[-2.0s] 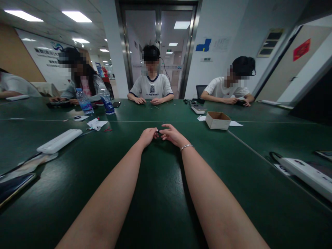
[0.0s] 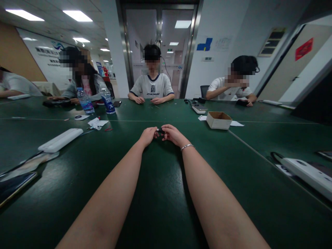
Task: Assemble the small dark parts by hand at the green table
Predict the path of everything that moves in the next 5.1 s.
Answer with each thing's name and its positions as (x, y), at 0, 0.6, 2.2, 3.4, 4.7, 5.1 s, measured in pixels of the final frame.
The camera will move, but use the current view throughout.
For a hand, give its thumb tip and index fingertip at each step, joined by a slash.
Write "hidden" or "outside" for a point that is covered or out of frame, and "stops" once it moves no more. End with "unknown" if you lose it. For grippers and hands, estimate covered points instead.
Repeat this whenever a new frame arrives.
small black part with metal tip: hidden hidden hidden outside hidden (193, 152)
right hand: (161, 128)/(163, 128) (161, 127)/(162, 128) (157, 136)/(158, 131) unknown

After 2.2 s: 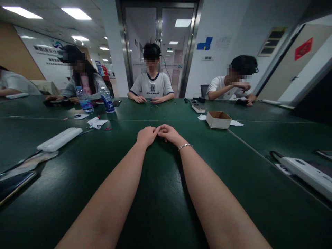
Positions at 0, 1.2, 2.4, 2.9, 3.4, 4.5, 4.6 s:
small black part with metal tip: hidden outside hidden (193, 152) (159, 139) (163, 136) (163, 136)

